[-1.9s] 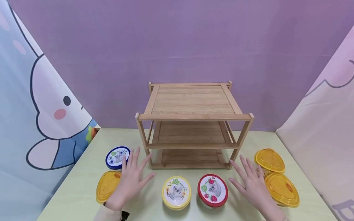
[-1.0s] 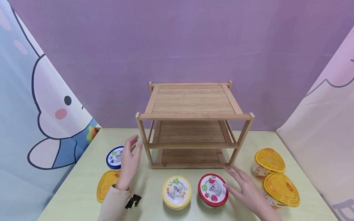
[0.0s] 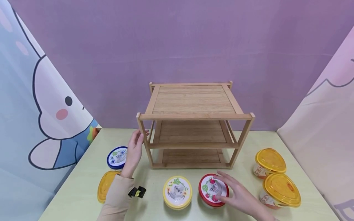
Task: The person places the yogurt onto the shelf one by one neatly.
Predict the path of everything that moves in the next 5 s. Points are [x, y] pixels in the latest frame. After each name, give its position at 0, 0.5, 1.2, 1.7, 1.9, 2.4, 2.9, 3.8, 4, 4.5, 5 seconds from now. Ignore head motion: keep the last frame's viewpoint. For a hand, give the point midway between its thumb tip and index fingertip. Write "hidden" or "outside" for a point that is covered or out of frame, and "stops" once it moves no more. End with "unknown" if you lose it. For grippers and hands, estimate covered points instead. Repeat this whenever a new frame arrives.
right hand: [213, 187] [211, 192] [209, 193] [209, 191] [209, 190] [212, 190] [214, 195] [211, 193] [211, 194] [210, 191] [209, 188]

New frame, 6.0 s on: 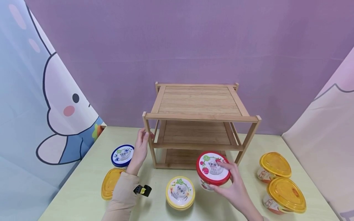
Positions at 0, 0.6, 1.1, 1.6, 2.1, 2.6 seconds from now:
red-lidded yogurt tub: [213, 171] [206, 155] [200, 140] [189, 127] [182, 112] [176, 98]
right hand: [212, 174] [206, 158] [201, 142] [191, 127] [184, 109] [178, 90]

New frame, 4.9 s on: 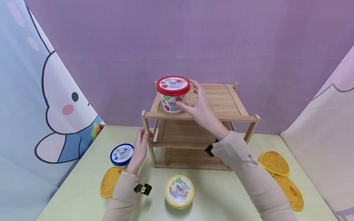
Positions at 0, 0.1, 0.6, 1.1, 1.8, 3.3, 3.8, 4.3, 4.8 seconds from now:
right hand: [182, 91] [183, 93] [187, 114] [184, 139] [183, 164] [178, 194] [178, 196] [181, 194] [183, 192]

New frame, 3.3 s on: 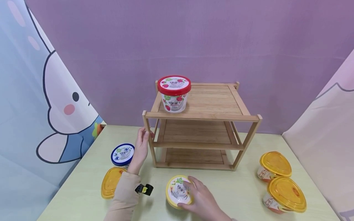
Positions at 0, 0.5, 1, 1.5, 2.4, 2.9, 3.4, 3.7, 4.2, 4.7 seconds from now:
white yogurt tub with yellow-rimmed lid: [180, 192] [181, 192] [183, 190] [184, 188] stops

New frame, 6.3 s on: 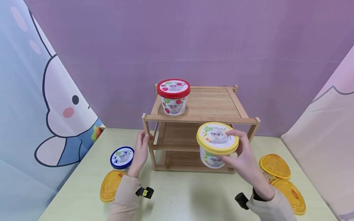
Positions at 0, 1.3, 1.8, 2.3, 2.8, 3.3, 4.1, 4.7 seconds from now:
white yogurt tub with yellow-rimmed lid: [216, 145] [230, 99] stops
right hand: [222, 145] [234, 94] [233, 90] [233, 90] [232, 92] [233, 92] [240, 95] [251, 105]

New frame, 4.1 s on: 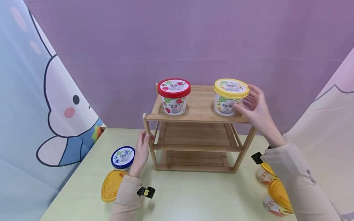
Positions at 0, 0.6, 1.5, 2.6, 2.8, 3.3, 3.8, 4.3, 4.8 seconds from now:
right hand: [241, 95] [252, 104] [270, 135] [282, 173] [284, 178] [288, 187] [285, 191] [283, 193] [281, 195]

